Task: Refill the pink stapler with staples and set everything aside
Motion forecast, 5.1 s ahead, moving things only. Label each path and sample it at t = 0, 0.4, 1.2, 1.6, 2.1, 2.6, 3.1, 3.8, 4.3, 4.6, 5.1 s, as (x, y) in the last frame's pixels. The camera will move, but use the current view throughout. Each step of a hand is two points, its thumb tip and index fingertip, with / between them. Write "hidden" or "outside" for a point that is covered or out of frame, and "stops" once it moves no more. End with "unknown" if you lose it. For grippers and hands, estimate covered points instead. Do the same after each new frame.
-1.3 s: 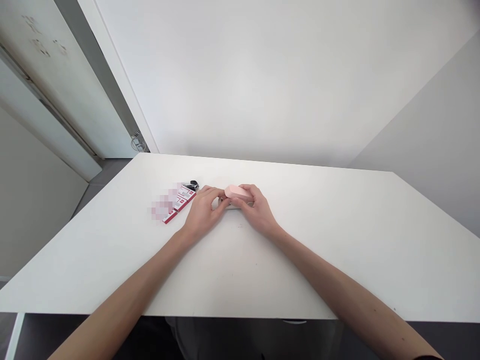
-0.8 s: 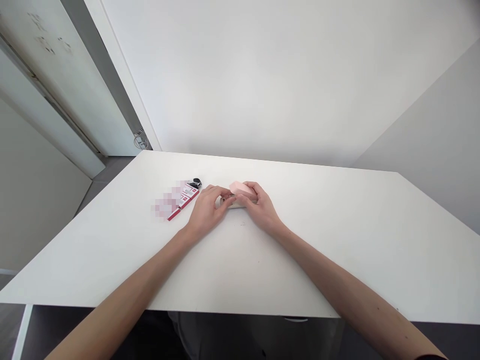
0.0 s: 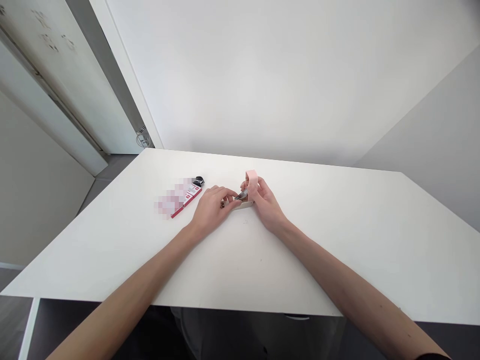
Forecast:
pink stapler: (247, 194) (253, 197) (257, 200) (258, 201) (251, 201) (258, 201) stops
red and white staple box: (168, 206) (168, 206) (168, 206) (168, 206) (168, 206) (170, 207) (207, 226) (227, 222) (216, 212) stops
left hand: (240, 201)/(237, 201) (245, 208)/(239, 200) (239, 206)/(242, 201) (241, 206)/(243, 200) (241, 204)/(236, 188) (181, 212)/(162, 192) (207, 240)/(205, 226) (222, 228)/(217, 214) (212, 214)/(211, 209) (213, 214)/(212, 210) (215, 218)/(212, 213)
right hand: (249, 183)/(244, 183) (266, 172)/(253, 178) (287, 171)/(288, 175) (294, 171)/(294, 173) (259, 191)/(254, 192) (234, 217)/(231, 219) (226, 233)/(223, 228) (232, 221)/(225, 225) (233, 215)/(224, 212) (232, 217)/(229, 218) (230, 223)/(229, 223)

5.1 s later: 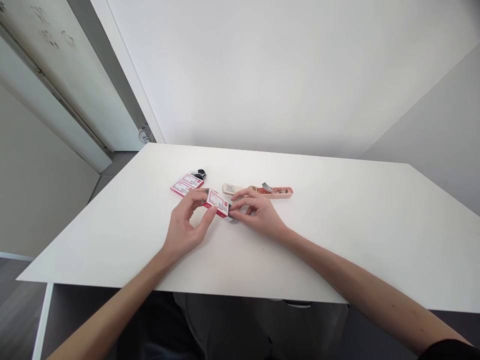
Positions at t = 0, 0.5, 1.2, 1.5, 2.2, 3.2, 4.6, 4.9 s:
pink stapler: (258, 191) (258, 191) (258, 191) (258, 191) (258, 191) (258, 191) (244, 188) (244, 188)
red and white staple box: (218, 203) (210, 198) (211, 197) (219, 201) (172, 192) (167, 205) stops
strip of staples: hidden (228, 211) (227, 226) (227, 226) (227, 226) (229, 215) (261, 175) hidden
left hand: (215, 208)/(213, 203) (207, 199)/(200, 195) (205, 197)/(202, 184) (213, 204)/(213, 186) (163, 187)/(163, 177) (222, 197)/(227, 189) (221, 196)/(222, 190) (220, 197)/(221, 191)
right hand: (230, 213)/(229, 214) (232, 208)/(234, 212) (237, 199)/(234, 215) (234, 203)/(244, 215) (232, 211)/(236, 221) (229, 213)/(229, 214) (263, 176)/(259, 174) (263, 179)/(256, 178)

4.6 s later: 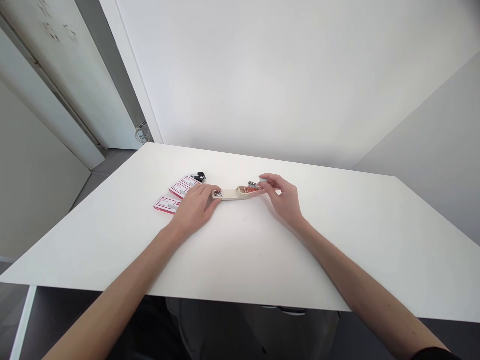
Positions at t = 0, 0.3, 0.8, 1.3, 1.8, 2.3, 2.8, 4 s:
pink stapler: (244, 193) (244, 193) (243, 194) (244, 194) (247, 194) (251, 204) (239, 209) (249, 195)
left hand: (221, 200)/(221, 194) (220, 201)/(221, 195) (221, 201)/(221, 195) (220, 201)/(221, 195) (224, 205)/(221, 191) (233, 220)/(230, 198) (235, 222)/(232, 199) (207, 193)/(207, 178)
right hand: (263, 182)/(260, 179) (263, 185)/(256, 183) (263, 186)/(253, 185) (272, 180)/(262, 175) (280, 174)/(277, 162) (252, 195)/(250, 192) (241, 212)/(233, 195) (248, 205)/(249, 175)

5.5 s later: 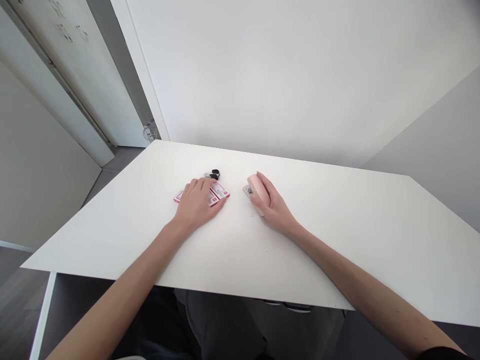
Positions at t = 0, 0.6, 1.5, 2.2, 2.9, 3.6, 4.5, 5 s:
pink stapler: (257, 192) (256, 195) (253, 204) stops
red and white staple box: (180, 197) (216, 211) (219, 213) (230, 211) (233, 208) (235, 206) hidden hidden
red and white staple box: (210, 200) (224, 210) (226, 212) (232, 210) (234, 208) (235, 206) hidden hidden
red and white staple box: (220, 191) (238, 210) (240, 210) (239, 209) (240, 206) (241, 204) (243, 207) (245, 208)
left hand: (226, 196)/(218, 184) (240, 220)/(233, 192) (239, 225)/(234, 200) (251, 224)/(246, 191) (258, 220)/(248, 186) (246, 218)/(236, 199) (247, 223)/(238, 205) (247, 228)/(240, 204)
right hand: (252, 195)/(257, 172) (255, 189)/(256, 174) (249, 195)/(251, 180) (253, 189)/(249, 181) (254, 187)/(249, 182) (253, 189)/(249, 183) stops

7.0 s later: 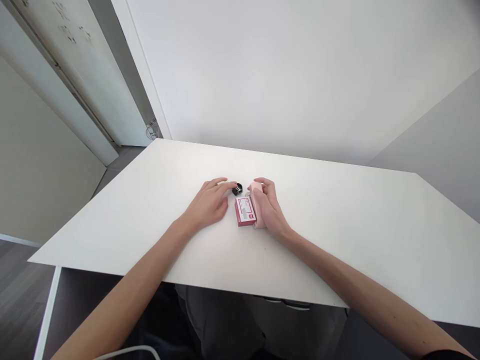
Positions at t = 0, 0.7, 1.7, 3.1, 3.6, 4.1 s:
pink stapler: (257, 204) (257, 204) (259, 201) (360, 189) (368, 205) (368, 205)
black staple remover: (236, 189) (341, 197) stops
left hand: (224, 200)/(238, 187) (224, 200)/(240, 185) (210, 191)/(210, 178) (210, 191)/(211, 183) (210, 191)/(214, 186) (212, 192)/(217, 189)
right hand: (256, 188)/(255, 183) (256, 188)/(255, 183) (214, 225)/(213, 213) (330, 206)/(323, 201) (320, 210)/(309, 201) (269, 198)/(265, 185)

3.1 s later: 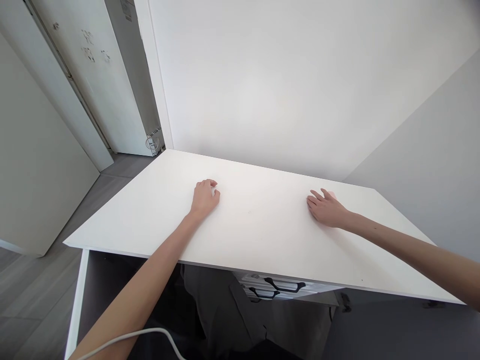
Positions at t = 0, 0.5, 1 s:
pink stapler: (331, 195) (336, 205) (336, 205)
right hand: (312, 210)/(307, 207) (304, 212)/(296, 206) (264, 200)/(260, 191)

